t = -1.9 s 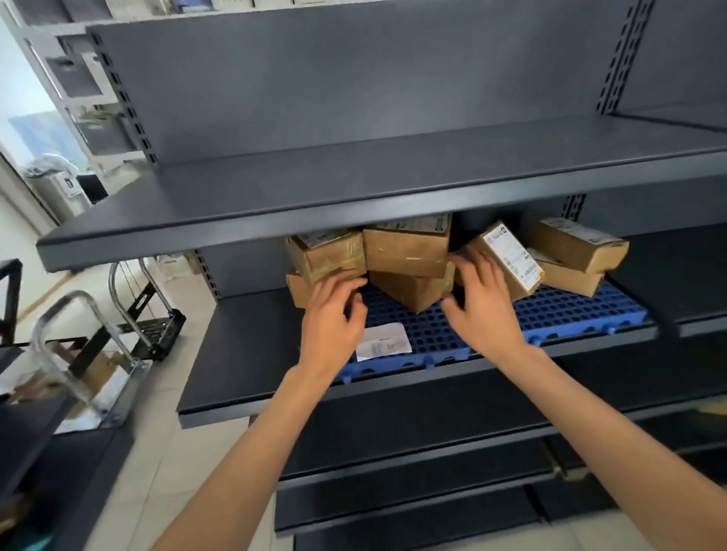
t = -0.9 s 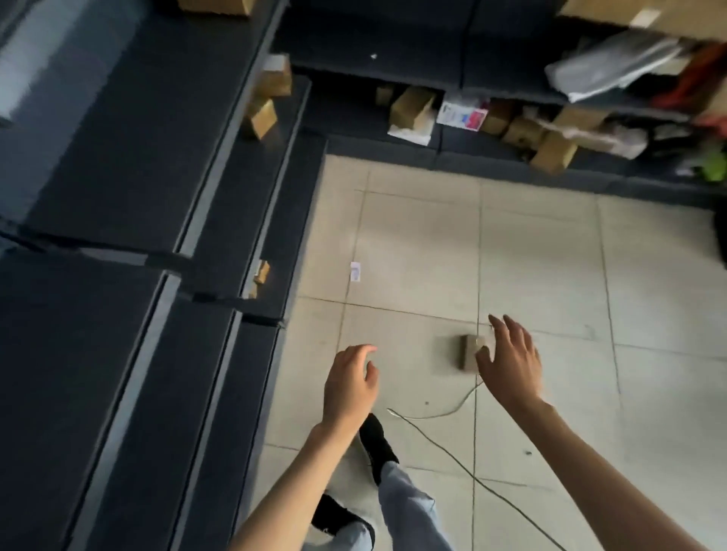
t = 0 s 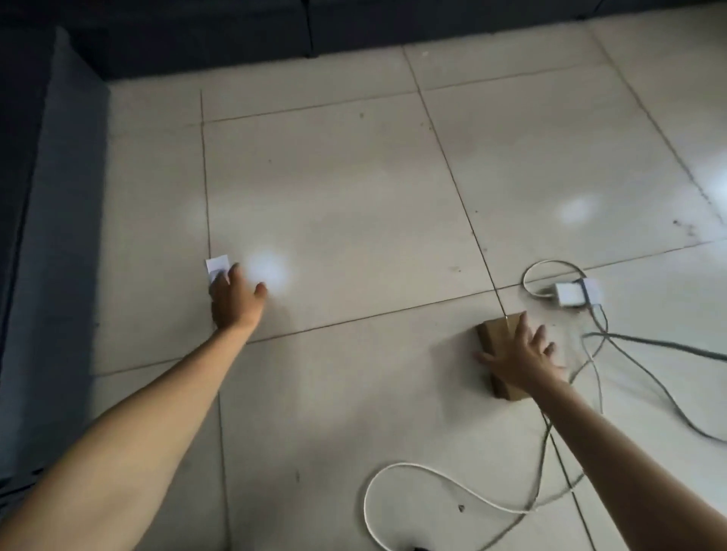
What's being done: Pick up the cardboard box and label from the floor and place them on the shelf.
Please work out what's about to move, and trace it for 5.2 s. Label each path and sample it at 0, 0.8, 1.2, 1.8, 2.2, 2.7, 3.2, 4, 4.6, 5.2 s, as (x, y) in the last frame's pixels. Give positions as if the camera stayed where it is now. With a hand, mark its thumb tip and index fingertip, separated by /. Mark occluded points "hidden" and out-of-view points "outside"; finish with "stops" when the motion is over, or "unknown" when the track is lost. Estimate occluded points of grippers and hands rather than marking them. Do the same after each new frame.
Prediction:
small white paper label: (218, 268) (331, 316) (299, 279) hidden hidden hidden hidden hidden hidden hidden
narrow labeled cardboard box: (508, 356) (377, 319) (382, 306) hidden hidden hidden hidden hidden hidden hidden
left hand: (258, 289)/(238, 271) (315, 342)/(325, 326) (295, 296)/(297, 296) unknown
right hand: (475, 351)/(528, 315) (371, 320)/(395, 277) (371, 303)/(402, 267) unknown

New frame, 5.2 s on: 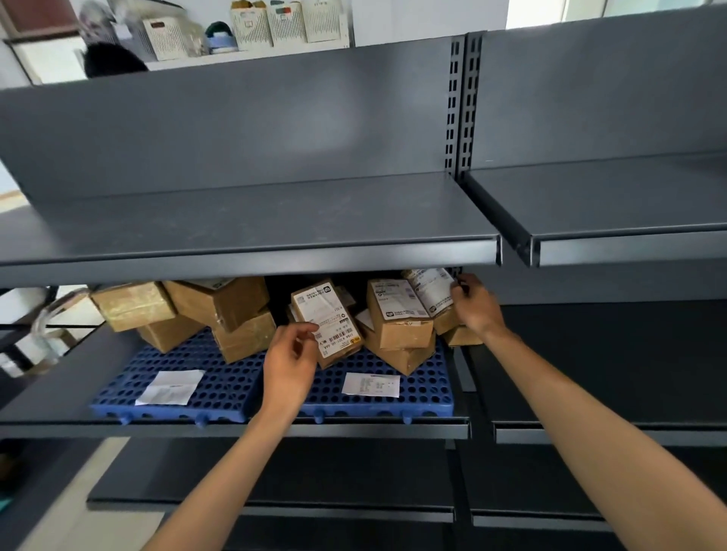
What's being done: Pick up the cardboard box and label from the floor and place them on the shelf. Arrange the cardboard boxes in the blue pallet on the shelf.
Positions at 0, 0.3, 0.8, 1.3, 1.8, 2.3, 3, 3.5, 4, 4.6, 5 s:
cardboard box with yellowish tape: (133, 304) (133, 304) (133, 304) (133, 304) (127, 302) (116, 305) (134, 302) (119, 305) (149, 302) (166, 302) (180, 297)
wide brown cardboard box: (169, 332) (169, 332) (169, 332) (169, 332) (169, 333) (160, 336) (168, 338) (152, 338) (175, 336) (188, 338) (197, 331)
wide taped cardboard box: (217, 301) (217, 301) (217, 301) (217, 301) (217, 301) (217, 301) (217, 301) (211, 305) (223, 300) (236, 302) (221, 300)
left hand: (308, 338)/(317, 331) (311, 342)/(320, 334) (289, 346)/(300, 341) (139, 336)/(101, 321) (128, 315)/(117, 297) (110, 319)/(118, 305) (118, 317)/(125, 308) (120, 304)/(86, 275) (150, 318)/(148, 299) (157, 322)/(161, 299) (168, 314)/(165, 296)
right hand: (454, 283)/(457, 276) (451, 281)/(458, 276) (415, 305)/(400, 297) (157, 358)/(150, 333) (144, 328)/(166, 308) (117, 330)/(163, 299) (189, 300)/(195, 283) (200, 305)/(228, 276) (182, 307)/(250, 292) (211, 321)/(243, 301) (204, 322)/(222, 306)

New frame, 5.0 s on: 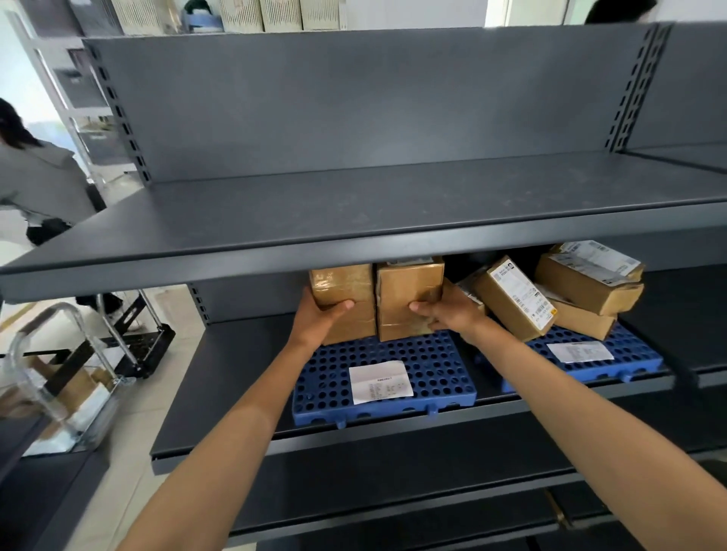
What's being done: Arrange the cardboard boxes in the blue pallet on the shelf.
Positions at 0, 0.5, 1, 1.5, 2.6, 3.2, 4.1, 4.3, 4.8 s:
narrow cardboard box with yellow-marked label: (516, 299) (516, 299) (516, 299) (516, 299) (516, 299) (506, 297) (493, 286) (493, 283) (507, 279)
narrow brown cardboard box: (471, 295) hidden hidden hidden hidden hidden (511, 315) (507, 314) (504, 313)
left hand: (353, 303)/(327, 285) (346, 299)/(336, 285) (347, 295)/(333, 278) (345, 300)/(336, 280) (342, 288)/(312, 260) (486, 305)/(463, 265) (516, 311)/(467, 276) (503, 301)/(478, 276) (606, 316)/(582, 277)
right hand: (408, 306)/(418, 288) (404, 296)/(423, 272) (398, 284)/(409, 276) (399, 285)/(416, 269) (432, 296)/(446, 268) (518, 305)/(527, 267) (504, 271)/(495, 262) (561, 271)/(547, 249) (605, 302)/(598, 263)

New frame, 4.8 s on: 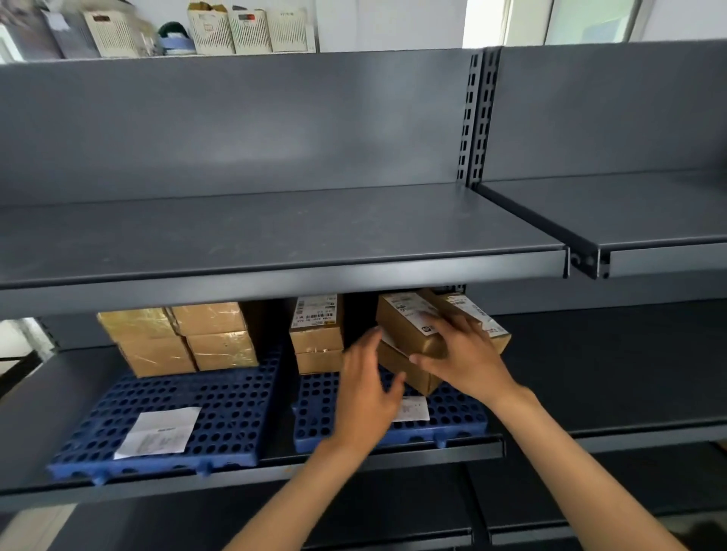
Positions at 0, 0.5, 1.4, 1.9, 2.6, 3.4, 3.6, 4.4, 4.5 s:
narrow labeled cardboard box: (477, 322) (463, 323) (483, 311) (450, 312) (419, 315) (412, 321) (405, 321) (416, 318) (415, 320)
narrow cardboard box with yellow-marked label: (317, 324) (317, 324) (317, 324) (324, 320) (325, 324) (338, 326) (340, 326) (322, 318) (322, 321)
narrow brown cardboard box: (319, 360) (319, 360) (319, 360) (333, 354) (327, 354) (335, 350) (335, 350) hidden hidden
narrow cardboard box with gray label: (413, 323) (409, 320) (391, 313) (397, 312) (368, 314) (362, 317) stops
narrow brown cardboard box: (407, 366) (417, 362) (404, 348) (396, 344) (369, 343) (359, 343) (359, 345) stops
narrow brown cardboard box: hidden (467, 355) (470, 335) (448, 338) (415, 342) (398, 343) stops
left hand: (406, 372)/(382, 326) (423, 372)/(378, 318) (391, 359)/(401, 292) (348, 337)/(331, 299) (314, 308)/(302, 306) (338, 348)/(335, 300) (338, 344)/(335, 300) (357, 348)/(342, 312) (357, 340)/(349, 304)
right hand: (411, 355)/(420, 309) (473, 324)/(477, 302) (512, 304)/(513, 318) (465, 295)/(455, 306) (436, 292)/(427, 302) (400, 338)/(392, 291) (398, 351)/(386, 299) (380, 335)/(383, 301) (382, 334)/(385, 303)

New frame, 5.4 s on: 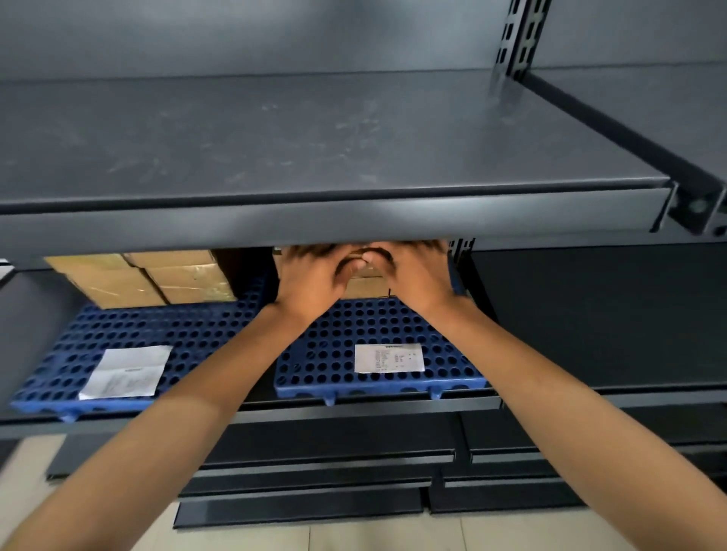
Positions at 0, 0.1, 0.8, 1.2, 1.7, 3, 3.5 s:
narrow cardboard box with gray label: (366, 264) (365, 264) (362, 251) (357, 251) (359, 251) (369, 250) (369, 250)
narrow brown cardboard box: hidden hidden (408, 291) (408, 287) (410, 284) (424, 285) (424, 285)
left hand: (359, 259)/(358, 241) (356, 258)/(357, 242) (356, 276)/(354, 224) (327, 288)/(325, 224) (324, 287)/(330, 229) (393, 372)/(394, 341) (402, 409)/(393, 366)
right hand: (371, 253)/(374, 248) (369, 252)/(375, 249) (386, 279)/(370, 228) (412, 278)/(393, 220) (419, 270)/(393, 221) (417, 383)/(409, 337) (419, 422)/(415, 375)

